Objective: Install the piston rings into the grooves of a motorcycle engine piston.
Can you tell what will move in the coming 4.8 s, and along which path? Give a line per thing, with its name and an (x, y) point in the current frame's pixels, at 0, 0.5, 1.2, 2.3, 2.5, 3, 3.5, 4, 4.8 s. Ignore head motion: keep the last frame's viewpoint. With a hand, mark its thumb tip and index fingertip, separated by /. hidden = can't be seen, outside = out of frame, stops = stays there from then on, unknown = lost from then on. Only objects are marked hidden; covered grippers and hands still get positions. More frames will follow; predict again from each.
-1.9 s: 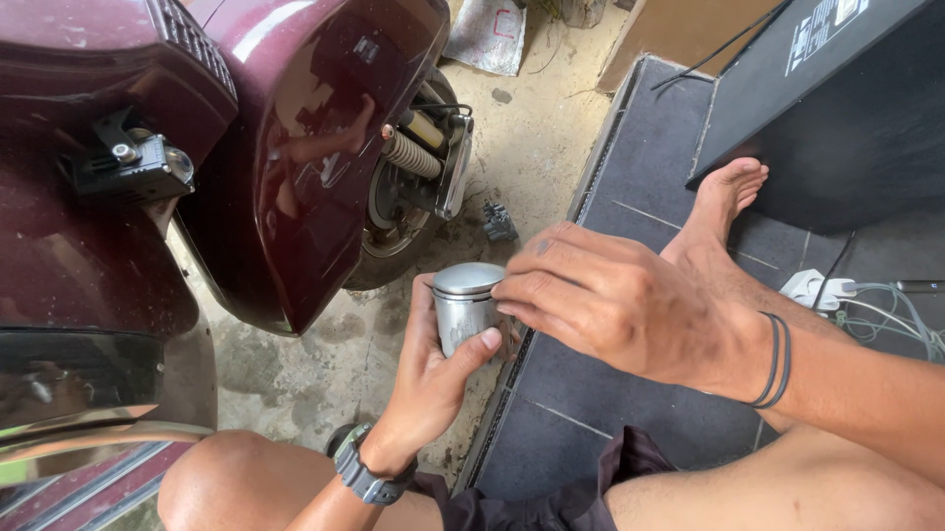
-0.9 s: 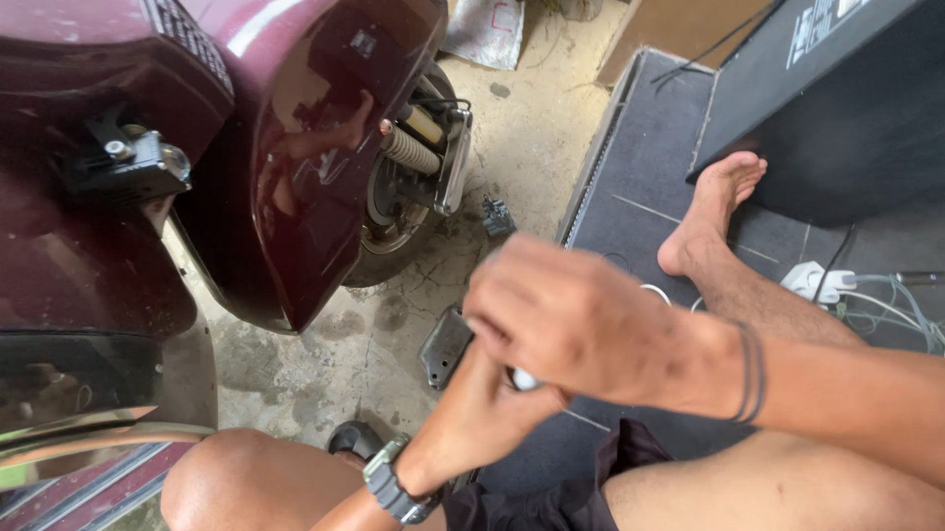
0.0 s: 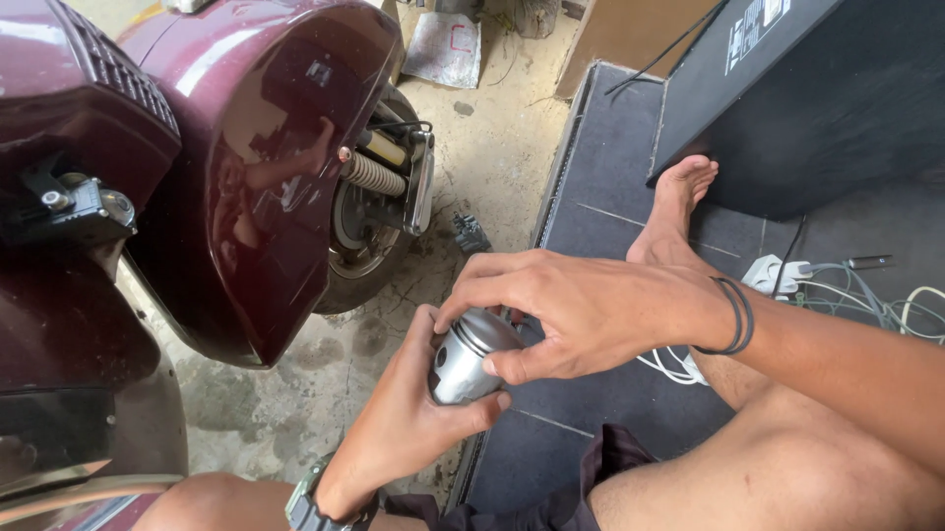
silver metal piston with ring: (472, 357) (461, 343) (436, 353) (456, 371) (450, 368) (440, 375) (420, 367) (430, 339) (440, 331)
left hand: (503, 396)/(471, 347) (489, 381)/(458, 320) (452, 366)/(438, 303) (455, 364)/(445, 359) (448, 361)/(434, 355) (429, 366)/(418, 354) (406, 377)/(393, 337) (411, 347)/(399, 321) (451, 359)/(414, 307)
right hand: (487, 364)/(440, 329) (485, 355)/(460, 311) (482, 388)/(428, 337) (470, 376)/(461, 377) (463, 371)/(464, 377) (480, 363)/(434, 385) (469, 382)/(427, 316) (430, 351)/(411, 296) (458, 354)/(440, 308)

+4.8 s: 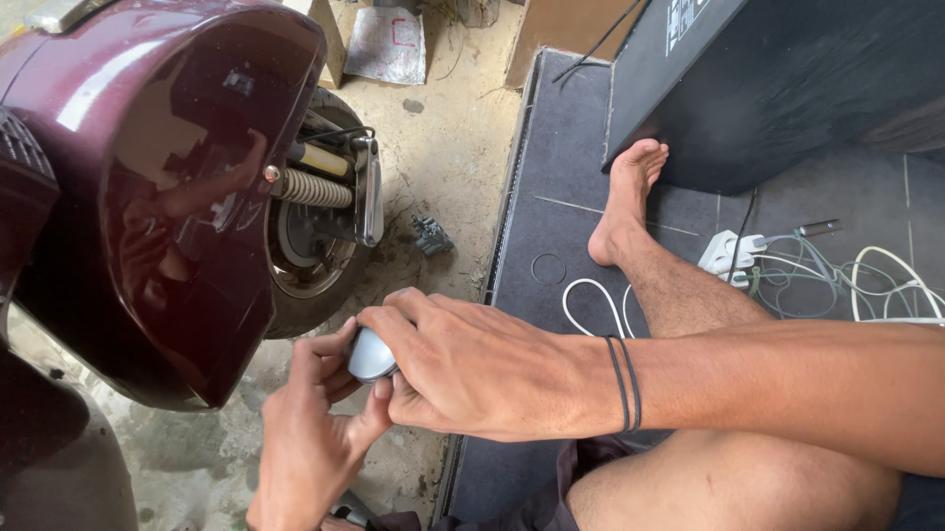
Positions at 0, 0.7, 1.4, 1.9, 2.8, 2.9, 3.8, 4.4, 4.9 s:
silver metal piston with ring: (378, 361) (380, 364) (371, 354) (362, 354) (380, 343) (380, 342) (381, 344) (367, 365) (375, 355)
left hand: (396, 388)/(355, 334) (383, 385)/(373, 344) (366, 385)/(369, 339) (358, 377)/(359, 338) (350, 373)/(336, 318) (351, 371)/(332, 325) (338, 361)/(321, 344) (322, 367)/(323, 350) (328, 361)/(319, 361)
right hand: (394, 389)/(370, 341) (390, 385)/(376, 338) (392, 377)/(370, 325) (380, 367)/(353, 325) (377, 394)/(347, 292) (376, 394)/(350, 290) (363, 393)/(357, 289) (330, 426)/(328, 302) (353, 403)/(349, 314)

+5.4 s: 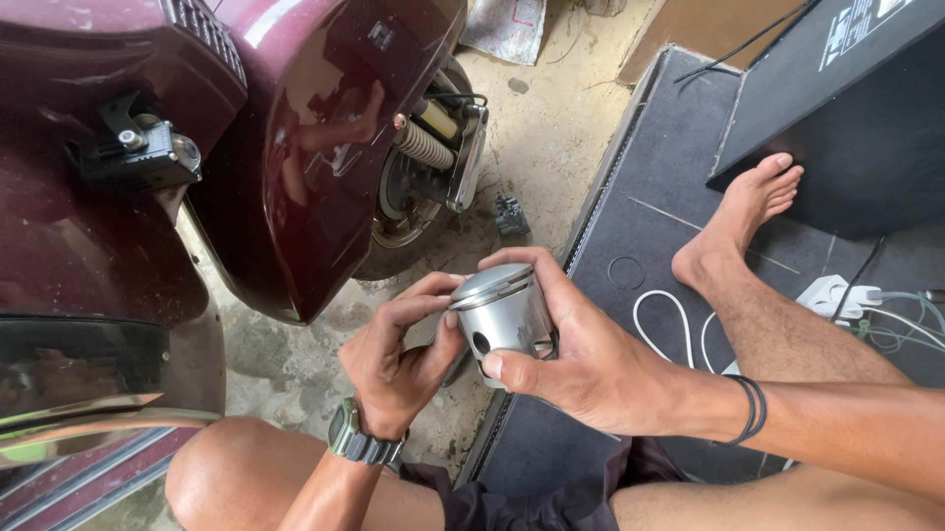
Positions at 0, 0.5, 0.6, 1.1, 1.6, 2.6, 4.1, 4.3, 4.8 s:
silver metal piston with ring: (503, 317) (508, 311) (511, 315) (515, 326) (516, 334) (489, 304) (509, 322) (504, 322) (511, 326)
left hand: (455, 312)/(441, 302) (464, 318)/(452, 298) (467, 315)/(460, 295) (469, 330)/(466, 309) (444, 340)/(482, 240) (526, 333)/(483, 245) (548, 353)/(508, 266) (508, 321)/(509, 268) (545, 361)/(515, 280)
right hand: (490, 362)/(481, 274) (475, 349)/(504, 255) (475, 346)/(491, 292) (483, 364)/(482, 312) (515, 354)/(475, 315) (527, 282)/(549, 298) (523, 308)/(537, 303) (555, 289)/(535, 253) (531, 326)/(503, 275)

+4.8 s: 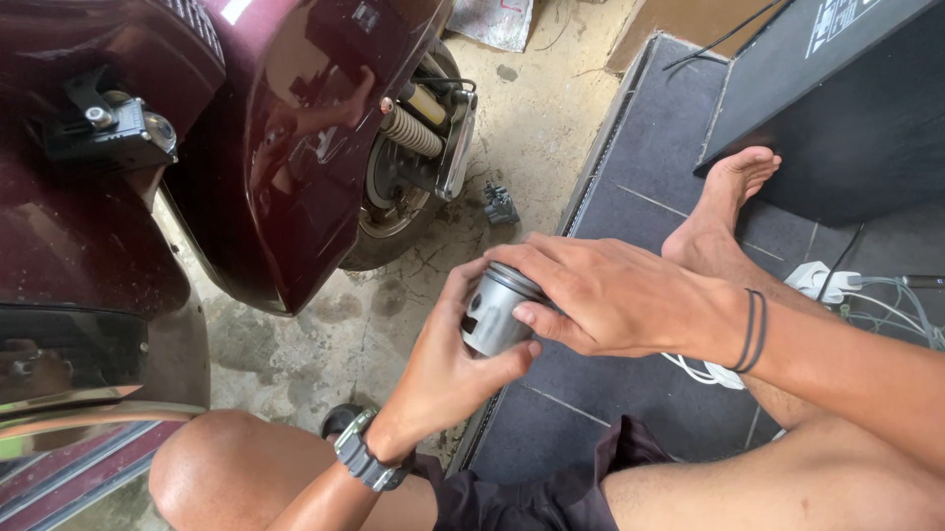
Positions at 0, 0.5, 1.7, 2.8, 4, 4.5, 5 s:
silver metal piston with ring: (499, 311) (510, 341) (501, 318) (480, 297) (497, 291) (465, 288) (478, 291)
left hand: (533, 346)/(503, 266) (543, 385)/(501, 322) (539, 367)/(488, 280) (516, 317)/(485, 243) (513, 323)/(467, 265) (514, 310)/(438, 247) (520, 315)/(456, 264)
right hand: (519, 311)/(490, 260) (534, 328)/(506, 291) (529, 325)/(499, 264) (522, 299)/(489, 242) (528, 263)/(487, 237) (490, 297)/(488, 259) (496, 294)/(493, 262)

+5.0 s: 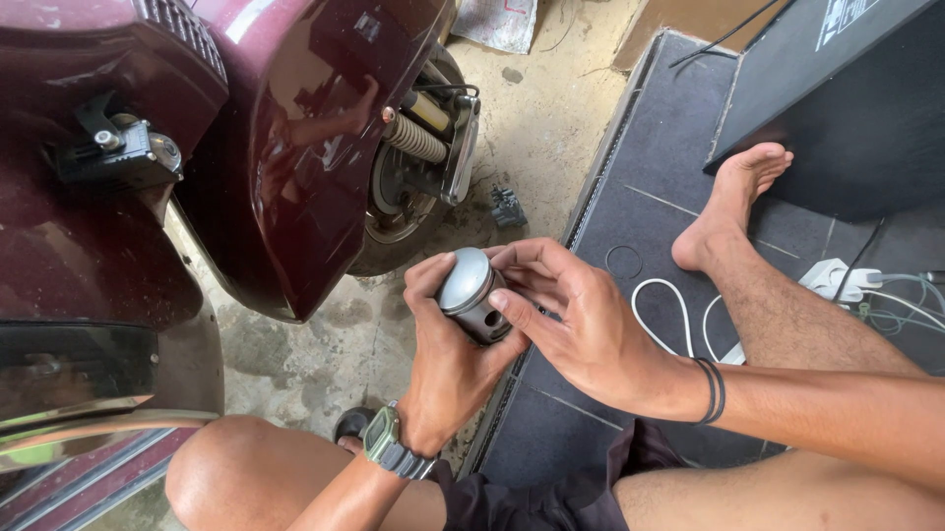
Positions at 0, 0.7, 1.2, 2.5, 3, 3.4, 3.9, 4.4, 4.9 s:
silver metal piston with ring: (477, 296) (486, 299) (486, 299) (468, 301) (494, 278) (500, 277) (501, 285) (504, 291) (510, 295)
left hand: (520, 319)/(454, 270) (521, 324)/(461, 267) (527, 328)/(469, 268) (445, 276)/(481, 248) (470, 280)/(485, 234) (463, 287)/(488, 228) (465, 309)/(488, 239) (459, 328)/(491, 244) (467, 320)/(493, 253)
right hand: (494, 299)/(491, 267) (501, 298)/(501, 276) (506, 301)/(502, 275) (501, 292)/(489, 255) (476, 328)/(483, 244) (473, 322)/(495, 242) (475, 332)/(493, 250) (488, 339)/(501, 252) (507, 344)/(506, 254)

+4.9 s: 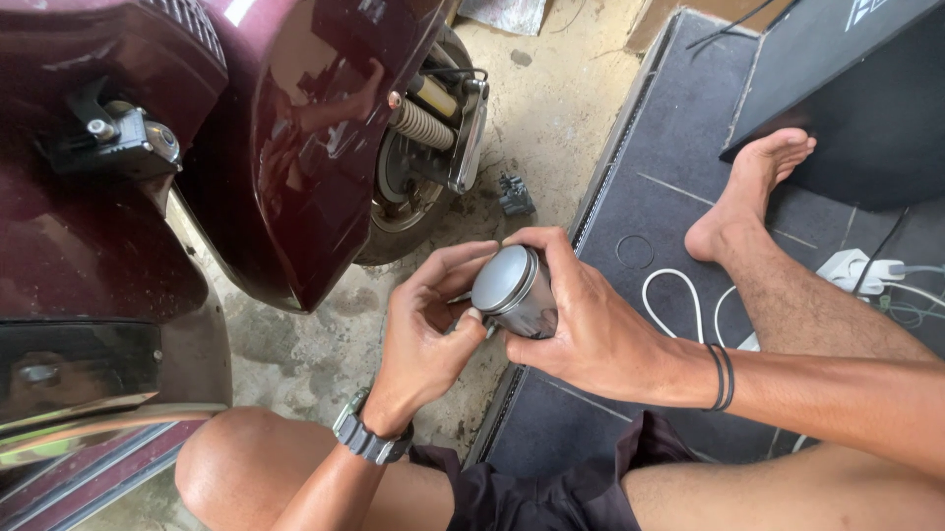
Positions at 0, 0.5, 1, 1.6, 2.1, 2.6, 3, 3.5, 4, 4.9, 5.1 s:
silver metal piston with ring: (515, 292) (514, 298) (518, 302) (508, 312) (502, 313) (493, 336) (494, 349) (475, 304) (479, 320) (500, 327) (505, 330)
left hand: (471, 318)/(498, 249) (471, 322)/(491, 266) (474, 325)/(493, 264) (468, 329)/(500, 259) (461, 324)/(490, 259) (458, 273)/(480, 286) (456, 289)/(475, 304) (425, 287)/(516, 253) (501, 331)/(502, 265) (534, 338)/(519, 295) (535, 342)/(522, 296)
right hand: (512, 342)/(511, 249) (507, 350)/(501, 262) (512, 353)/(505, 259) (501, 368)/(489, 247) (495, 373)/(479, 245) (490, 397)/(461, 266) (492, 411)/(453, 257) (461, 311)/(460, 257) (505, 300)/(511, 291) (527, 328)/(554, 321) (523, 330)/(558, 323)

